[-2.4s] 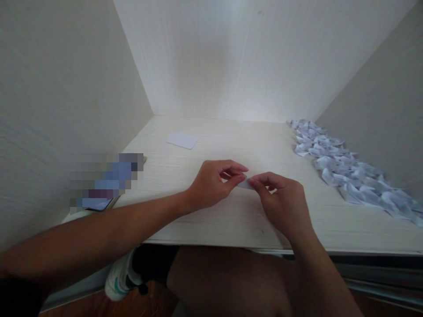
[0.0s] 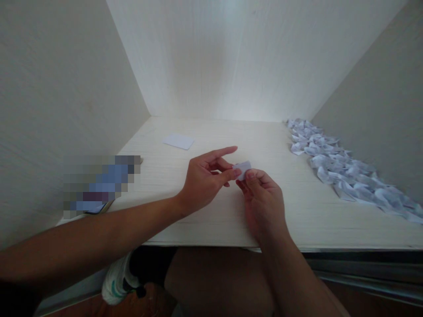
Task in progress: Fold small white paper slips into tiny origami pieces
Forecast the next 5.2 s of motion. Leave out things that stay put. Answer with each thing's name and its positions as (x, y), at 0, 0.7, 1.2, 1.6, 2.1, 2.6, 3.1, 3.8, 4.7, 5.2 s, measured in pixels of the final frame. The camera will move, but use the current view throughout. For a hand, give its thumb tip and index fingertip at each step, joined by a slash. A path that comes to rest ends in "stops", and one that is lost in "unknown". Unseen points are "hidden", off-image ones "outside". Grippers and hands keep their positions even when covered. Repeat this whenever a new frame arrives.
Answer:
small folded white paper slip: (243, 170) (260, 166) (243, 172) (241, 173) (241, 177) (243, 180) (245, 186) (248, 189) (250, 181) (252, 178)
left hand: (247, 174)/(237, 151) (237, 155)/(229, 128) (245, 171)/(241, 169) (243, 170)/(243, 169) (244, 173)/(242, 172) (250, 180)/(242, 178) (252, 184)/(238, 185) (256, 190)/(240, 192) (262, 191)/(242, 195) (258, 187)/(241, 192)
right hand: (244, 168)/(245, 176) (258, 166)/(261, 175) (245, 169)/(245, 175) (241, 171)/(239, 175) (244, 172)/(242, 176) (245, 177)/(241, 182) (245, 176)/(244, 184) (247, 175)/(244, 183) (251, 169)/(249, 177) (254, 165)/(253, 172)

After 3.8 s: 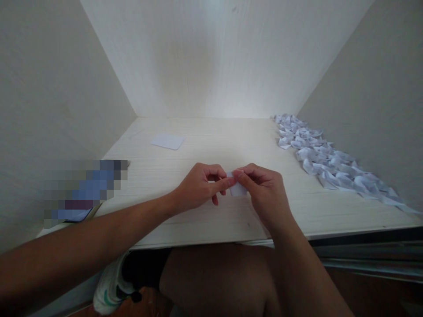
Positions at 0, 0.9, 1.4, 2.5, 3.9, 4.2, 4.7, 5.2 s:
small folded white paper slip: (236, 185) (238, 176) (239, 173) (239, 167) (229, 164) (229, 169) (231, 172) (228, 182)
left hand: (243, 184)/(229, 189) (247, 186)/(230, 191) (244, 182)/(230, 188) (240, 179)/(226, 188) (235, 171)/(231, 157) (235, 168)/(231, 160) (228, 161)/(231, 161) (227, 180)/(229, 172)
right hand: (234, 171)/(232, 178) (238, 165)/(236, 172) (240, 160)/(241, 167) (225, 170)/(230, 163) (228, 170)/(225, 170) (225, 173)/(228, 169) (232, 171)/(236, 163) (233, 178)/(231, 169)

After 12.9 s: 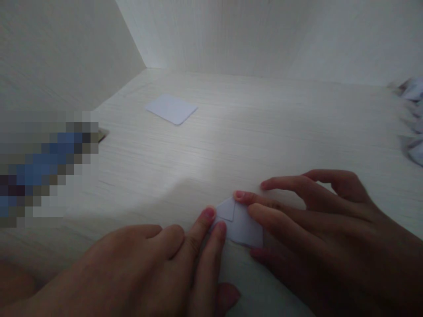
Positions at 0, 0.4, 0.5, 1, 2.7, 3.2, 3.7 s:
small folded white paper slip: (236, 220) (239, 217) (242, 219) (242, 222) (257, 259) (262, 251) (263, 246)
right hand: (264, 228)/(240, 213) (259, 236)/(249, 201) (259, 226)/(253, 198) (258, 219)/(250, 189) unknown

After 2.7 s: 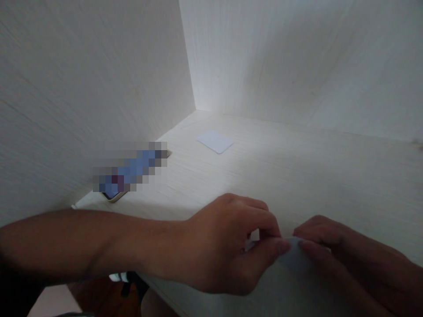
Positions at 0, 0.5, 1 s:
left hand: (292, 252)/(274, 260) (284, 242)/(248, 260) (263, 252)/(269, 260)

